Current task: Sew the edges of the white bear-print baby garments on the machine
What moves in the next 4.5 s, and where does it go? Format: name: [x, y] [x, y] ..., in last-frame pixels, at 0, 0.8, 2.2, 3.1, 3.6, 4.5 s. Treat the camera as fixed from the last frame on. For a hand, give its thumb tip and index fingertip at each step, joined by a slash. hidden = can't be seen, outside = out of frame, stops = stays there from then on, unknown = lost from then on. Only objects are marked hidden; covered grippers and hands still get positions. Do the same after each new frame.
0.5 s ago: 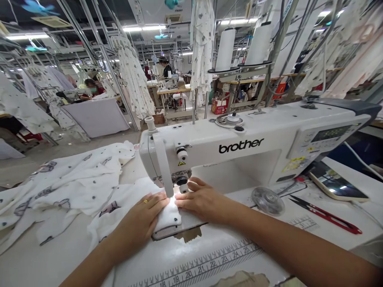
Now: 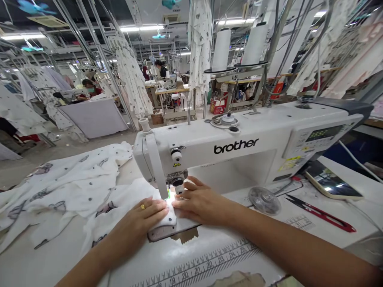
small white bear-print garment piece: [127, 215] [120, 215] outside [172, 278] [118, 275] [145, 255]
left hand: [153, 217]/[172, 212] [147, 205]/[168, 200] [124, 186]/[121, 180] unknown
right hand: [179, 215]/[176, 208] [177, 223]/[168, 205] [180, 221]/[173, 216] [151, 245]/[130, 256] [159, 269]/[146, 253] [176, 221]/[168, 219]

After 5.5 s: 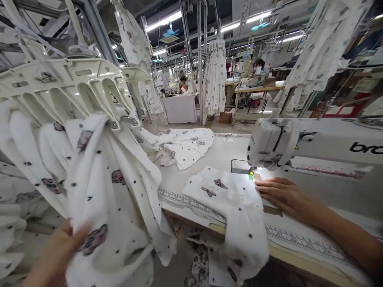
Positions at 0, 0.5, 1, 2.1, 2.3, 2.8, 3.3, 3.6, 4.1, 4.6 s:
large white bear-print garment: hidden hidden [178, 199] [197, 192] [198, 184] [202, 176] [198, 172] stops

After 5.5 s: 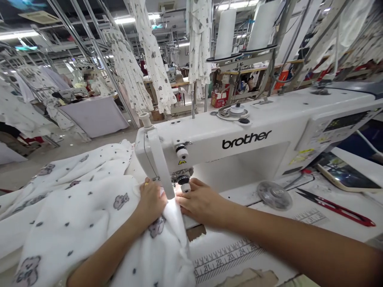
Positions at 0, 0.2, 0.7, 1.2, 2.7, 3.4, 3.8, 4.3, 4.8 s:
large white bear-print garment: [102, 227] [103, 225] [106, 228] [103, 236] [103, 227] [101, 227] [102, 227] [100, 228] [106, 229]
left hand: [162, 192]/[161, 197] [162, 193]/[158, 199] [167, 232]/[172, 213] [153, 250]/[159, 250] [162, 247]/[169, 233] [164, 214]/[169, 210] [159, 227]/[174, 216] [164, 215]/[179, 208] [163, 206]/[167, 213]
right hand: [178, 208]/[185, 209] [178, 209]/[184, 208] [189, 250]/[194, 228] outside outside/[196, 275] [185, 231]/[172, 225] [189, 241]/[191, 243] [183, 239]/[191, 233] [183, 233]/[191, 226]

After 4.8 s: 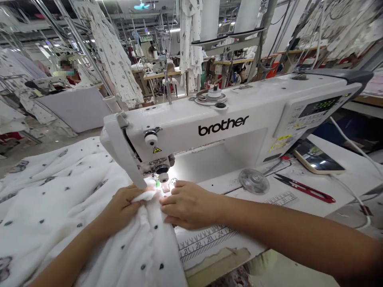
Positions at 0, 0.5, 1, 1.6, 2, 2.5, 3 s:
large white bear-print garment: [81, 223] [82, 219] [76, 221] [75, 225] [77, 227] [75, 241] [71, 260]
left hand: [146, 197]/[151, 203] [140, 212]/[162, 203] [140, 203]/[160, 193] [141, 200]/[161, 189] [137, 203]/[162, 190] [135, 244]/[136, 214] [134, 212]/[140, 186]
right hand: [165, 221]/[173, 214] [166, 217]/[175, 211] [165, 208]/[164, 194] [164, 200]/[162, 188] [169, 178]/[172, 180] [170, 182]/[171, 179] outside

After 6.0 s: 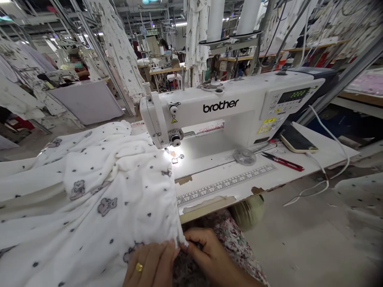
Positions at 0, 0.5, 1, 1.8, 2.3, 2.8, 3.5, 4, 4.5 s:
large white bear-print garment: [111, 203] [111, 205] [114, 196] [121, 179] [118, 171] [121, 168] [122, 169] [122, 170] [120, 173]
right hand: [179, 244]/[174, 253] [189, 253]/[187, 268] [180, 241]/[177, 237] [196, 225]/[185, 227] [192, 212]/[186, 212] [187, 200]/[181, 201] [183, 207]/[188, 206] [188, 207]/[187, 207] [187, 205]/[184, 205]

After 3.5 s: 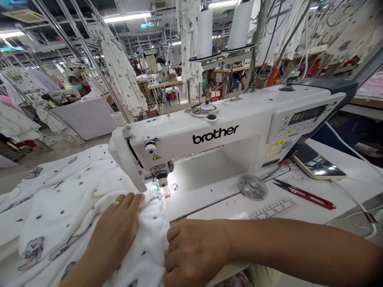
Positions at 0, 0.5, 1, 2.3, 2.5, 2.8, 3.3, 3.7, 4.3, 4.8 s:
left hand: [132, 207]/[142, 200] [156, 210]/[163, 196] [155, 208]/[163, 195] [138, 210]/[163, 198] [135, 208]/[158, 198] [138, 199]/[155, 195] [150, 202]/[159, 196] [147, 195]/[157, 193] [148, 202]/[156, 194] [143, 220]/[152, 217]
right hand: [173, 279]/[180, 278] [180, 275]/[177, 278] [179, 271]/[174, 274] [171, 244]/[177, 248] [171, 233]/[175, 240] [172, 221]/[170, 231] [171, 211]/[170, 220] [168, 206]/[166, 213] [166, 205]/[162, 210] [163, 207]/[160, 205]

